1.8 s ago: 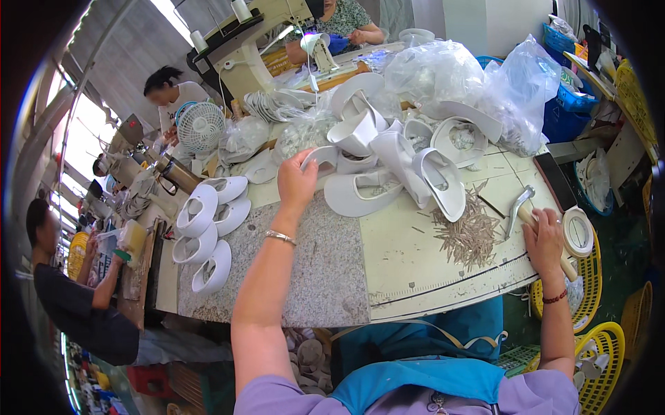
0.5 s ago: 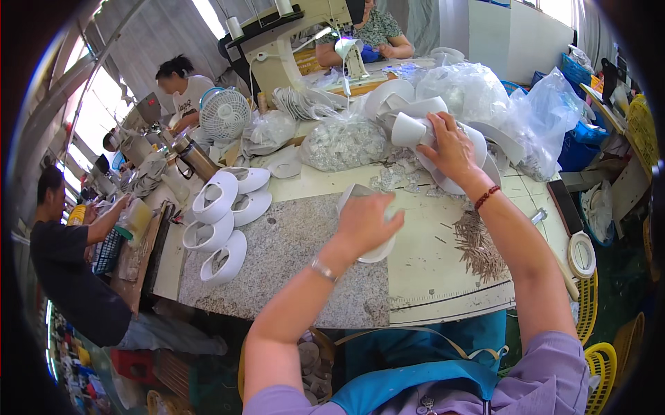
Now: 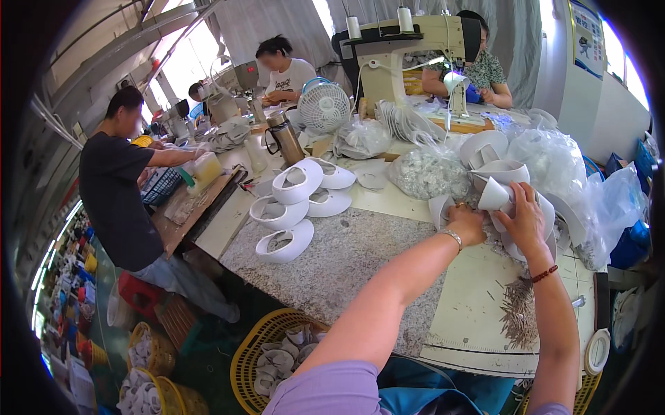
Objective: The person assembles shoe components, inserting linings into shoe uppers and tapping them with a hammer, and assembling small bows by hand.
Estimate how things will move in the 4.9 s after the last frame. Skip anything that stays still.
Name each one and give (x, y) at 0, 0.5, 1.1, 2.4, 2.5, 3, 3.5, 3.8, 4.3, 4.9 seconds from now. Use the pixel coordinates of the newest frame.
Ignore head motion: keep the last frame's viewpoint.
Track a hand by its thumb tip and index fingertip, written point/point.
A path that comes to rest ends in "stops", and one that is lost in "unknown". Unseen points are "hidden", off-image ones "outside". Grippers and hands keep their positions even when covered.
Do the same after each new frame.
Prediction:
small silver bow: hidden hidden (470, 282) (486, 313) (485, 314) (480, 322) (482, 327) (482, 327) (484, 324) (491, 322)
white shoe upper: (542, 223) (535, 217) (537, 259) stops
white shoe upper: (498, 196) (485, 201) (485, 239) stops
left hand: (481, 240)/(479, 214) (471, 263)/(482, 252) (468, 275)/(469, 271) (480, 315)/(483, 306) (479, 316)/(482, 309) (476, 318)/(482, 318) (478, 323)/(482, 323) (480, 322)/(484, 323) (479, 329)/(484, 317) (489, 327)/(493, 315)
right hand: (499, 215)/(512, 183) (490, 218)/(502, 184) (495, 289)/(500, 279) (503, 324)/(503, 319) (495, 326)/(496, 321) (491, 329)/(489, 327) (490, 328)/(490, 326) (491, 328)/(491, 323) (495, 323)/(493, 315) (494, 328)/(494, 313)

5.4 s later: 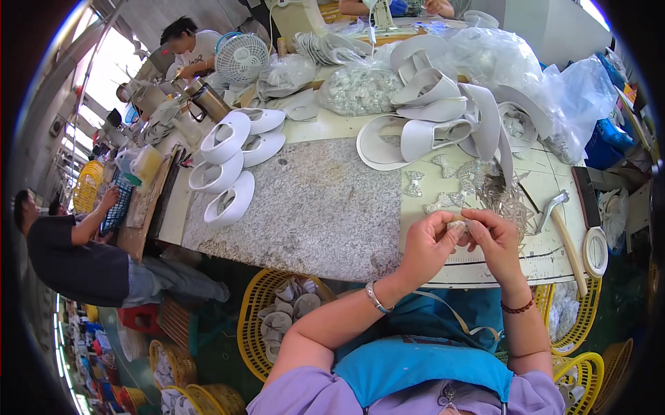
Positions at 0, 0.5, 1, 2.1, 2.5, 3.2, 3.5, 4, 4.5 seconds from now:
small silver bow: (458, 228) (459, 230) (432, 217) (466, 256) (465, 262) (458, 258) (462, 261) (470, 269) (469, 258)
white shoe upper: (381, 143) (381, 143) (378, 140) (373, 207) (375, 224) (357, 209) stops
left hand: (458, 227)/(459, 220) (385, 138)/(375, 117) (357, 120)/(354, 111) (392, 249)/(385, 212) (389, 257)/(385, 219) (453, 267)/(458, 247) (456, 265)/(462, 249) (455, 269)/(455, 262) (456, 262)/(455, 256)
right hand: (465, 227)/(459, 218) (468, 224)/(463, 219) (439, 212)/(435, 207) (470, 249)/(467, 247) (471, 256)/(467, 253) (460, 255)/(473, 220) (462, 255)/(473, 210) (464, 254)/(465, 221) (464, 258)/(465, 245)

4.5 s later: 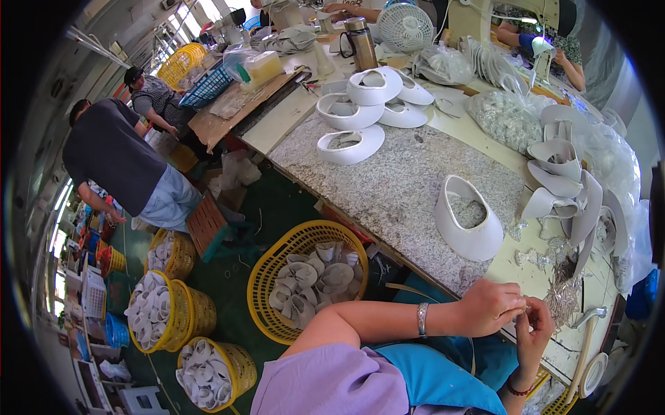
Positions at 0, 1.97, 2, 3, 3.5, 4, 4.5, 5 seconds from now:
small silver bow: (523, 314) (514, 300) (515, 296) (519, 286) (520, 284) (522, 285) (525, 295) (525, 293)
white shoe upper: (468, 219) (489, 230) (494, 233) (507, 265) (513, 262) (518, 267) (527, 270) (541, 273)
left hand: (516, 312)/(517, 306) (495, 264)/(500, 222) (497, 261)/(501, 223) (503, 262)/(507, 253) (500, 263)/(506, 257) (498, 278)/(501, 265) (496, 288)/(518, 260) (508, 301)/(531, 268)
right hand: (517, 313)/(522, 302) (509, 302)/(516, 293) (509, 299)/(517, 289) (510, 293)/(524, 279) (511, 277)/(525, 267) (511, 277)/(526, 271) (514, 277)/(532, 269) (524, 279)/(541, 270)

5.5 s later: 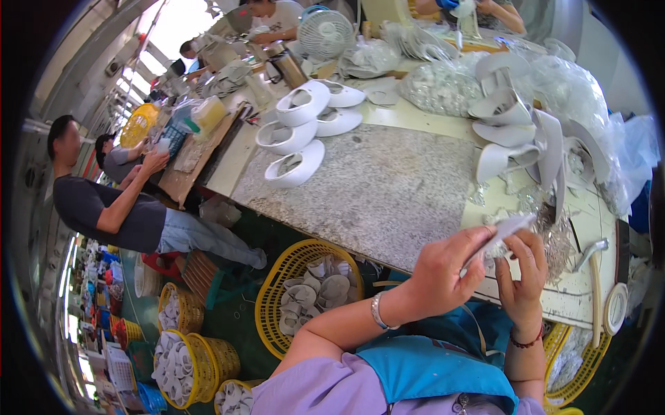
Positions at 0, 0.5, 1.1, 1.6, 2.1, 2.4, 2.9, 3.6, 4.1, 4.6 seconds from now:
small silver bow: (497, 251) (484, 258) (482, 259) (483, 258) (477, 256) (475, 257) (478, 260) hidden hidden hidden
white shoe upper: (499, 239) (485, 243) (490, 244) (490, 247) (487, 245) (485, 247) (486, 251) (493, 257) (494, 277) (490, 292)
left hand: (477, 255)/(486, 228) (471, 251)/(473, 231) (472, 254)/(479, 231) (475, 253)/(480, 232) (473, 254)/(474, 243) (472, 256)/(473, 245) (475, 256)/(479, 234) (474, 263)/(491, 242) (475, 283)/(495, 255) (475, 296)/(491, 266)
right hand: (498, 259)/(503, 235) (487, 267)/(492, 239) (486, 256)/(491, 242) (486, 263)/(495, 255) (484, 265)/(489, 256) (483, 265)/(488, 256) (485, 260)/(491, 256) (503, 257)/(510, 250) (494, 275)/(506, 273) (486, 295)/(498, 288)

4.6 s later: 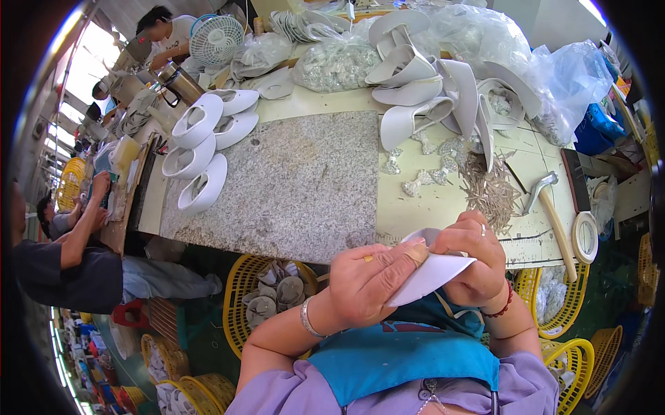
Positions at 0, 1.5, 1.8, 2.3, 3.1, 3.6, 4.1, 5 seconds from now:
hammer with wooden handle: (553, 215) (553, 215) (553, 215) (553, 215) (572, 198) (387, 202) (383, 202) (357, 203)
white shoe upper: (428, 268) (391, 236) (352, 192) (341, 196) stops
left hand: (413, 275)/(419, 241) (382, 232)/(381, 214) (345, 215)/(348, 196) (335, 237)/(333, 213) (339, 237)/(341, 212) stops
right hand: (425, 271)/(435, 262) (396, 222)/(401, 207) (375, 218)/(371, 204) (411, 229)/(390, 213) (565, 202)/(570, 190) (398, 217)/(400, 200) (397, 221)/(398, 204) (383, 218)/(369, 194)

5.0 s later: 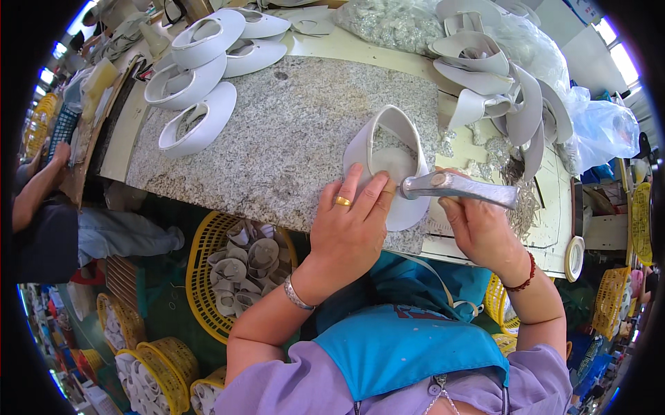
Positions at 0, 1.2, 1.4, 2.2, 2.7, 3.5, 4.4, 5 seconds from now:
hammer with wooden handle: (455, 191) (463, 178) (455, 185) (470, 194) (451, 198) (567, 228) (583, 247) (583, 247)
white shoe upper: (388, 168) (389, 169) (388, 171) (393, 172) (393, 165) (301, 44) (325, 38) (325, 38)
white shoe upper: (534, 151) (534, 151) (534, 151) (534, 151) (534, 151) (534, 151) (544, 146) (549, 137)
white shoe upper: (525, 105) (525, 105) (525, 105) (525, 105) (525, 105) (525, 105) (520, 102) (519, 89)
left hand: (376, 217)/(387, 184) (378, 215)/(391, 182) (378, 215)/(390, 181) (378, 213)/(388, 177) (379, 208)/(382, 163) (289, 74)/(298, 52) (473, 122)/(512, 117) (499, 118)/(523, 96)
right hand: (439, 205)/(434, 176) (439, 194)/(436, 170) (435, 200)/(428, 181) (442, 200)/(437, 177) (427, 202)/(418, 181) (545, 221)/(552, 207) (527, 158)/(532, 149) (534, 153)/(534, 145)

